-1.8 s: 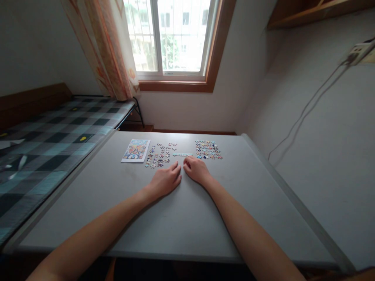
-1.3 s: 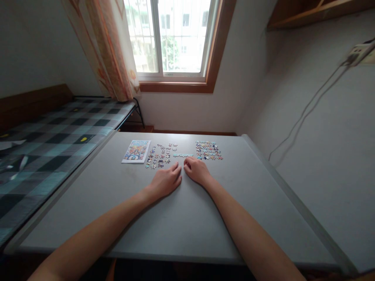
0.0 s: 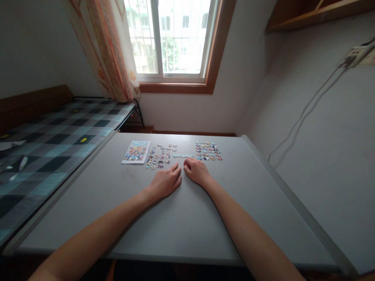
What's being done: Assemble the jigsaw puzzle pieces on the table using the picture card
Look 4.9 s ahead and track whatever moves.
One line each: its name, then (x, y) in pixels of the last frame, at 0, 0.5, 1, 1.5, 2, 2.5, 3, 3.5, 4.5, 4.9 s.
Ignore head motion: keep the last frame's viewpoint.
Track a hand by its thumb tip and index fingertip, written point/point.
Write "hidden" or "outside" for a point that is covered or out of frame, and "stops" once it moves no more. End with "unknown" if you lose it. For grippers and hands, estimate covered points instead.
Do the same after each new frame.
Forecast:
left hand: (180, 177)/(182, 169) (180, 178)/(183, 169) (181, 178)/(182, 168) (180, 178)/(182, 169) (180, 177)/(182, 169) (181, 178)/(182, 169) (181, 178)/(182, 169) (170, 162)/(162, 171) (148, 170)/(136, 176) (148, 171)/(137, 177)

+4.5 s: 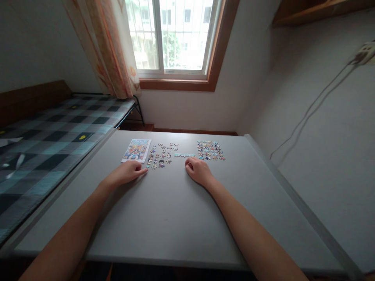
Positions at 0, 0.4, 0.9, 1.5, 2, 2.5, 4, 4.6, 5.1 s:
left hand: (149, 170)/(137, 175) (149, 170)/(138, 176) (150, 170)/(138, 176) (145, 166)/(144, 165) (146, 167)/(148, 165) (147, 168)/(147, 168) (147, 168)/(147, 166) (152, 176)/(141, 176) (152, 176)/(142, 176)

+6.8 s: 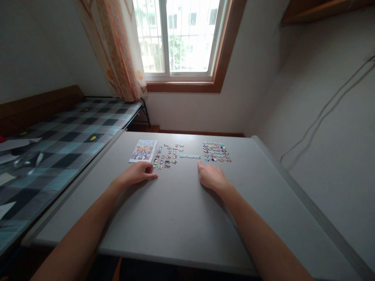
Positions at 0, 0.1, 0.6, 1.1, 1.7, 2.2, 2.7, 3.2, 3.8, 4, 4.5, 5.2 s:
right hand: (203, 172)/(199, 161) (204, 172)/(199, 161) (203, 173)/(199, 161) (203, 173)/(199, 161) (203, 172)/(199, 162) (203, 172)/(199, 162) (197, 170)/(190, 161) stops

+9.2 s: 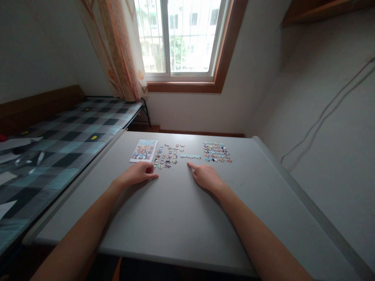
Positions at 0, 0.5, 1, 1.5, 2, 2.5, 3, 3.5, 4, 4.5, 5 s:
left hand: (158, 176)/(149, 176) (158, 176)/(149, 176) (158, 176)/(149, 176) (158, 176)/(149, 176) (158, 176)/(149, 176) (158, 176)/(149, 176) (158, 176)/(149, 176) (158, 176)/(149, 176) (158, 173)/(150, 173) (154, 168)/(153, 168) (154, 168)/(153, 169)

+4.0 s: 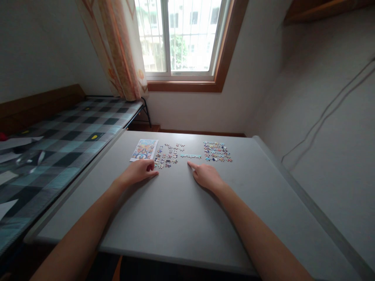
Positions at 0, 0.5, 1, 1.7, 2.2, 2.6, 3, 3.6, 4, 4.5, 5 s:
left hand: (158, 172)/(151, 172) (154, 168)/(153, 167) stops

